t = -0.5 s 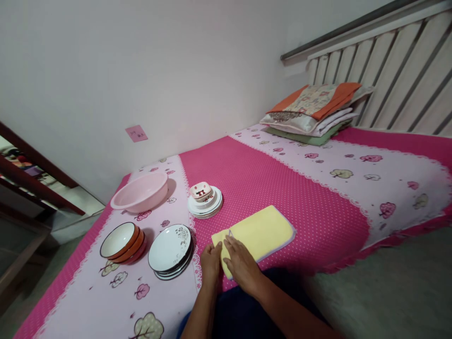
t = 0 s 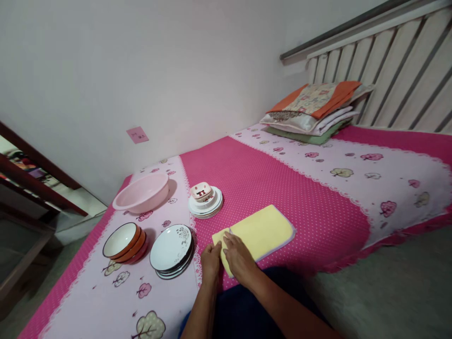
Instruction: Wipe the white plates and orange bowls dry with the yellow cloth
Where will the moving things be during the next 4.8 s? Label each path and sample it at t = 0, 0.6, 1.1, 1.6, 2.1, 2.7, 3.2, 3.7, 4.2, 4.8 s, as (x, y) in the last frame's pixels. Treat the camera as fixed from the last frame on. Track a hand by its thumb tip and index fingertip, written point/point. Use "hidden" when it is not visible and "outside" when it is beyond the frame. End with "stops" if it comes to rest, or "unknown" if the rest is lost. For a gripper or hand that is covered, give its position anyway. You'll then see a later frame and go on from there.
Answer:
yellow cloth: (254, 236) (259, 232) (265, 228) (265, 227) (274, 223) (275, 222) (275, 224) (243, 240) (225, 246) (217, 234)
left hand: (222, 241)/(215, 253) (225, 234)/(228, 242) (241, 232)/(244, 237) (239, 236)/(242, 242) (237, 239)/(239, 242) (237, 239)/(239, 242) (234, 239)/(238, 242) (222, 235)/(235, 236) (220, 239)/(222, 230) (225, 231)/(220, 222)
right hand: (225, 250)/(221, 238) (243, 251)/(236, 230) (253, 239)/(247, 221) (251, 247)/(241, 229) (288, 223)/(287, 210) (259, 225)/(260, 210) (274, 211)/(275, 209) (242, 225)/(243, 223) (219, 239)/(218, 231) (222, 232)/(222, 219)

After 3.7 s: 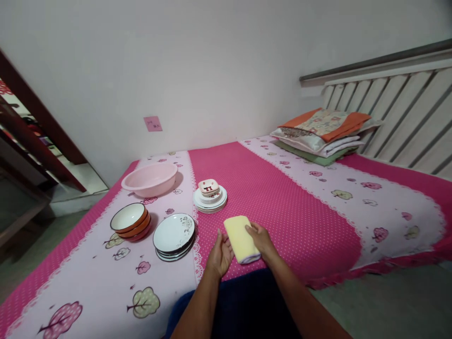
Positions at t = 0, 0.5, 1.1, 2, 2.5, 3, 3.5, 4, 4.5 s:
yellow cloth: (242, 238) (227, 239) (221, 226) (226, 230) (226, 235) (228, 236) (223, 234) (223, 237) (229, 239)
left hand: (224, 229)/(235, 233) (223, 231)/(225, 225) (229, 225)/(225, 216) (223, 230)/(215, 210) (223, 234)/(220, 213) (226, 238)/(232, 226) (215, 229)/(219, 226) (209, 224)/(223, 229) (223, 233)/(223, 221)
right hand: (244, 224)/(244, 223) (223, 231)/(221, 225) (227, 225)/(227, 214) (231, 234)/(230, 225) (224, 235)/(217, 229) (221, 234)/(215, 229) (218, 243)/(209, 234) (217, 240)/(211, 230) (224, 234)/(226, 211)

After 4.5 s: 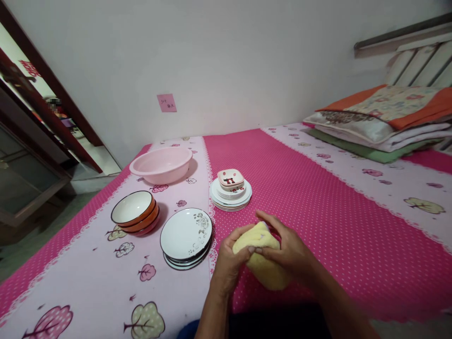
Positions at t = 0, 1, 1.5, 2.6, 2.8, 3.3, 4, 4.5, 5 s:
yellow cloth: (263, 255) (262, 248) (253, 240) (257, 243) (267, 233) (261, 230) (253, 232) (247, 232) (243, 230)
left hand: (255, 246)/(253, 226) (259, 243)/(254, 228) (257, 240)/(255, 228) (246, 228)/(252, 227) (249, 229)/(256, 246) (252, 240)/(248, 253) (165, 280)/(164, 284) unknown
right hand: (255, 246)/(255, 212) (263, 227)/(262, 215) (260, 222)/(259, 232) (257, 227)/(251, 224) (267, 220)/(263, 221) (263, 220)/(263, 222) (255, 221)/(251, 223) (249, 220)/(244, 222) (244, 218)/(240, 220)

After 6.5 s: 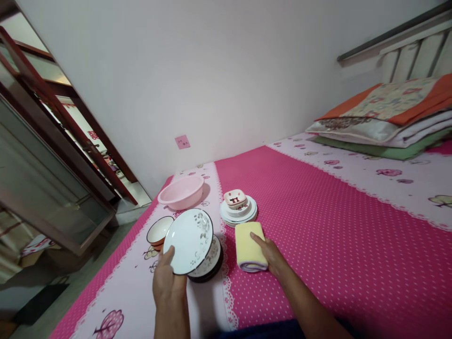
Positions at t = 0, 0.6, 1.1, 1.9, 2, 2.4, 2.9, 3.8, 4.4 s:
yellow cloth: (251, 246) (257, 243) (287, 226) (268, 244) (262, 249) (269, 221) (241, 245) (275, 243) (268, 237)
white floral plate with dark rim: (188, 241) (228, 230) (245, 234) (248, 236) (247, 235) (260, 246) (252, 236) (242, 239) (245, 239)
left hand: (175, 245)/(168, 238) (209, 232)/(217, 223) (220, 231)/(232, 222) (227, 230)/(243, 223) (227, 230)/(242, 225) (236, 234)/(250, 225) (228, 240)/(244, 235) (219, 236)/(235, 225) (221, 235)/(238, 224)
right hand: (249, 234)/(247, 237) (257, 231)/(258, 229) (284, 220)/(290, 220) (273, 254)/(255, 241) (266, 259)/(247, 248) (265, 228)/(252, 219) (242, 252)/(228, 245) (268, 249)/(258, 253) (263, 246)/(249, 242)

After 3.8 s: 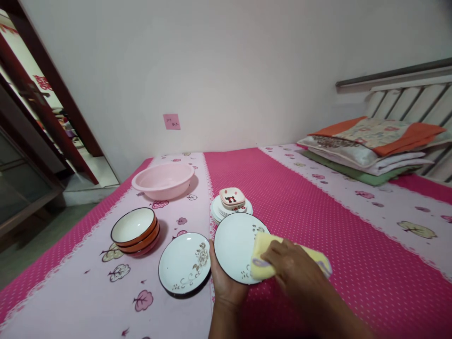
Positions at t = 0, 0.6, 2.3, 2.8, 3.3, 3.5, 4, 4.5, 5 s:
yellow cloth: (284, 258) (276, 250) hidden (281, 264) (280, 263) (279, 262) (278, 259) (277, 257) (272, 256)
white floral plate with dark rim: (243, 248) (246, 248) (235, 249) (236, 254) (238, 256) stops
left hand: (213, 241)/(235, 231) (217, 240)/(239, 229) (201, 241)/(220, 228) (202, 242)/(221, 230) (205, 243)/(225, 232) (205, 245)/(224, 233) (206, 246)/(225, 235) (203, 246)/(222, 235) (202, 245)/(220, 234)
right hand: (275, 264)/(262, 267) (270, 260)/(252, 253) unknown

